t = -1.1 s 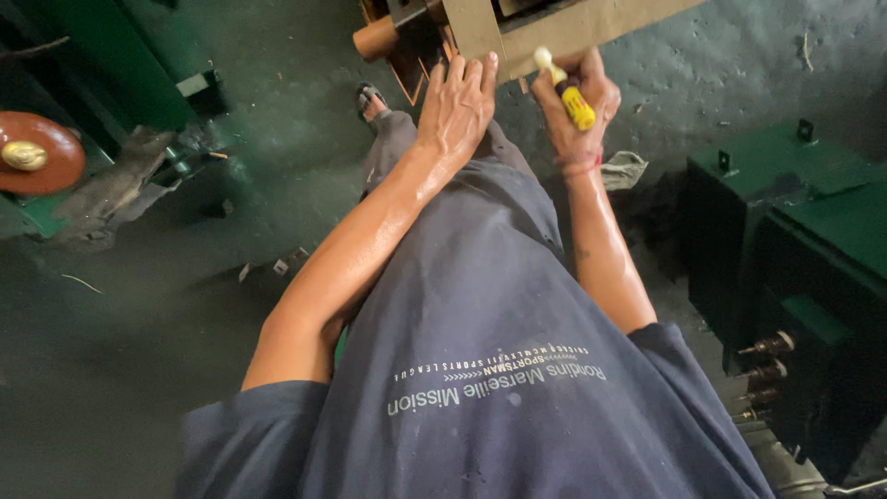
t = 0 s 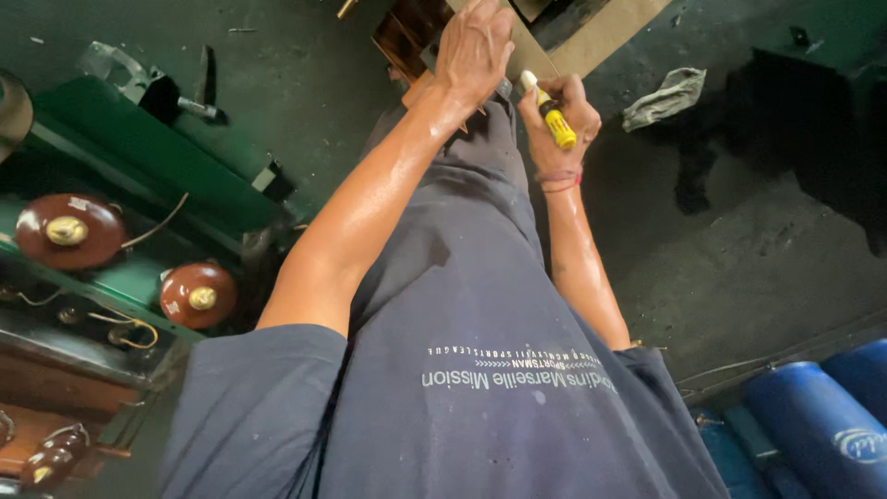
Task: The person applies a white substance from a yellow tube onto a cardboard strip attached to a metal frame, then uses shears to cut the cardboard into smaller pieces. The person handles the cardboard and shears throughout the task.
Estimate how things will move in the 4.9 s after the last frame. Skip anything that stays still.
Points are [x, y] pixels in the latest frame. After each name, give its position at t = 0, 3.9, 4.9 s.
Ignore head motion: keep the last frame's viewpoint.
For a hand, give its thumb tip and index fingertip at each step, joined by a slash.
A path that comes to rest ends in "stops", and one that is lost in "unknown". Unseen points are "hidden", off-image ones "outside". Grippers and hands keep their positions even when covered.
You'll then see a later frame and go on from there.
yellow glue tube with white tip: [549, 112] outside outside
left hand: [514, 42]/[501, 29] outside [661, 9]/outside
right hand: [532, 79]/[547, 80] outside outside

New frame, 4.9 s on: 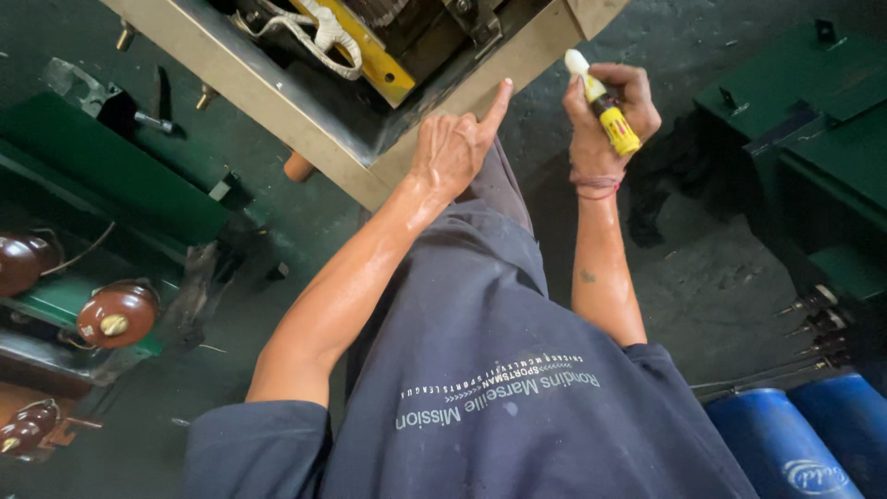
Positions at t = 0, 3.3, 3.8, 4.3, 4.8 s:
yellow glue tube with white tip: [604, 105] [695, 87] [352, 244] [5, 158] outside
left hand: [471, 130]/[504, 77] [504, 8]/[501, 5] outside outside outside
right hand: [570, 78]/[588, 74] [660, 53]/[682, 58] [318, 214]/[348, 215] outside outside

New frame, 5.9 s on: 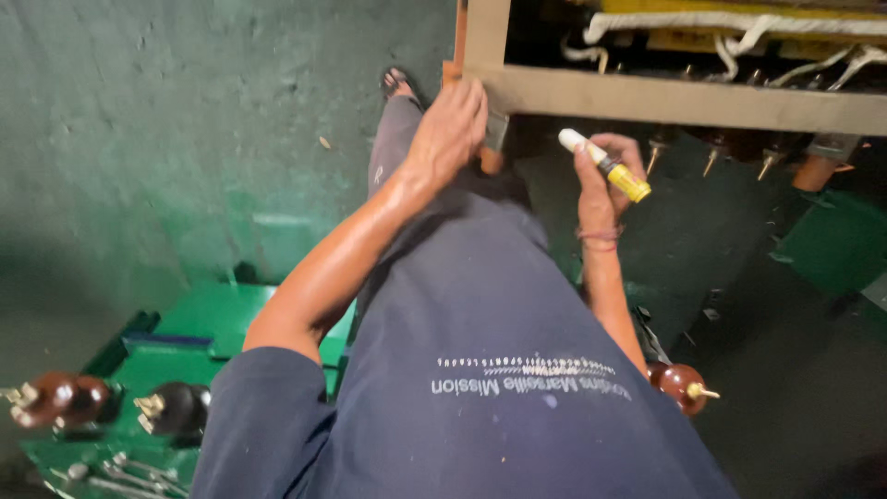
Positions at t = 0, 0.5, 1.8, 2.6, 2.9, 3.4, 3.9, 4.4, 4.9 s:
yellow glue tube with white tip: [606, 165] [520, 66] [581, 81] [566, 133] [583, 138] [605, 37] outside outside outside
left hand: [472, 125]/[479, 89] [464, 161]/[469, 146] [468, 161]/[475, 144] [453, 154]/[463, 132] [451, 152]/[463, 128] [454, 22]/[458, 11] unknown
right hand: [579, 146]/[593, 145] [489, 57]/[507, 61] [542, 69]/[565, 73] [545, 109]/[563, 112] [559, 116]/[577, 119] [583, 5]/[602, 12] outside outside outside

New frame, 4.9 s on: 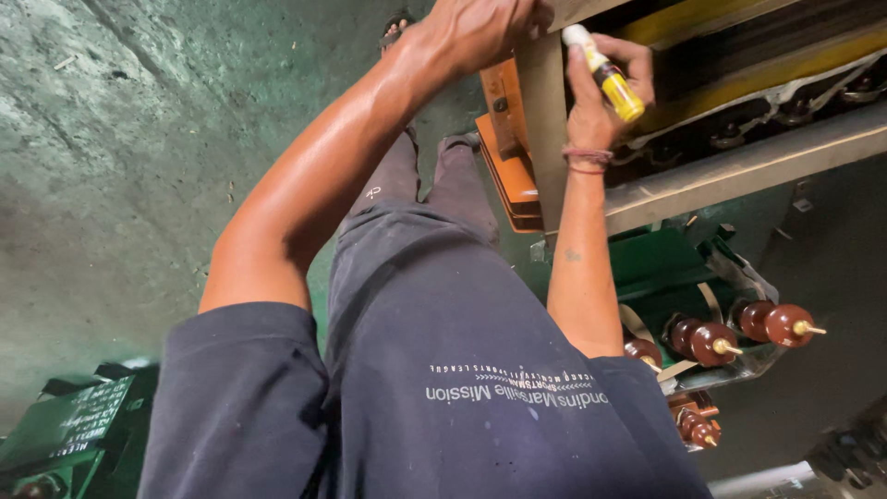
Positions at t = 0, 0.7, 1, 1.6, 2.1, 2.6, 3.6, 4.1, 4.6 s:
yellow glue tube with white tip: [606, 73] [580, 95] [578, 117] [598, 103] [582, 100] [576, 113] [664, 22] outside [661, 21]
left hand: [529, 25]/[537, 19] [485, 43]/[519, 23] [482, 44]/[513, 24] [474, 54]/[523, 18] [471, 57]/[522, 17] [475, 57]/[524, 12] [479, 79]/[529, 16] stops
right hand: [576, 51]/[599, 49] [546, 75]/[567, 72] [547, 93]/[568, 90] [562, 82]/[584, 77] [545, 77]/[568, 73] [547, 94]/[568, 91] outside outside outside

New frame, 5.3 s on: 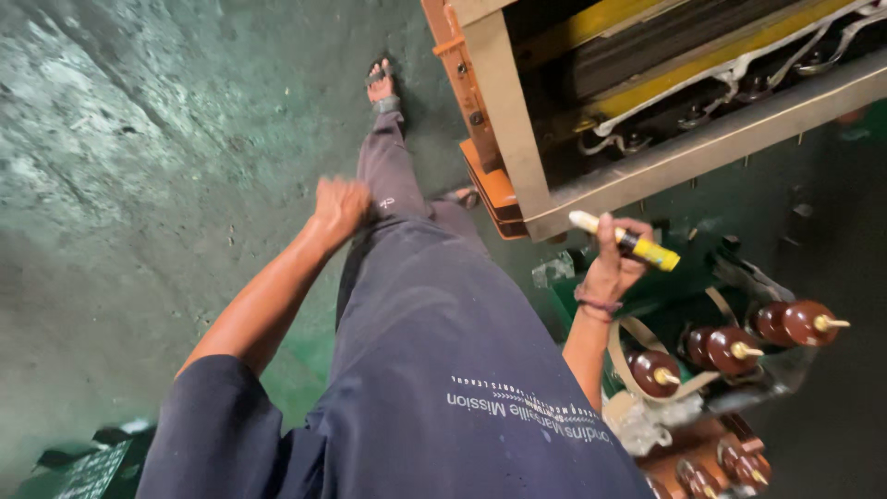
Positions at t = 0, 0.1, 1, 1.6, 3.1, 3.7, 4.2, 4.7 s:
yellow glue tube with white tip: [626, 241] [621, 275] [547, 300] [499, 236] hidden hidden hidden hidden
left hand: [358, 211]/[359, 207] [368, 248]/[364, 245] [552, 302]/[557, 292] [496, 242]/[500, 228] [528, 285]/[520, 279] [567, 285]/[561, 279] [558, 297]/[551, 295] [530, 261]/[528, 254]
right hand: [606, 221]/[615, 229] [602, 254]/[614, 259] [553, 336]/[566, 328] [566, 345]/[576, 341] [684, 330]/[690, 325] [652, 426]/[654, 431] [655, 396]/[663, 408] [604, 399]/[610, 410]

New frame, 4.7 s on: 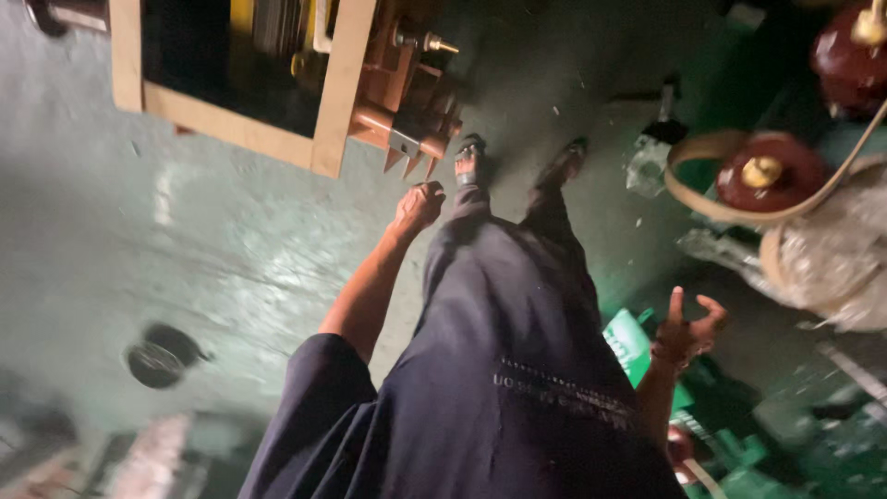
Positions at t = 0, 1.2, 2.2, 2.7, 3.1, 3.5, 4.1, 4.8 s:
large metal shears: hidden hidden [645, 284] [338, 80] [342, 64] [338, 65] [316, 48] [302, 201]
short cardboard strip: [227, 125] [227, 125] [227, 125] [227, 125] [220, 158] [214, 190] [253, 289] [235, 416]
left hand: [444, 195]/[442, 190] [402, 315]/[400, 304] [381, 215]/[379, 209] [262, 108]/[264, 119] unknown
right hand: [683, 283]/[709, 294] [768, 240]/[805, 219] [605, 269]/[618, 286] [347, 135]/[346, 119] [353, 122]/[354, 105] [351, 121]/[353, 103] [346, 99]/[340, 81] [359, 249]/[355, 230]

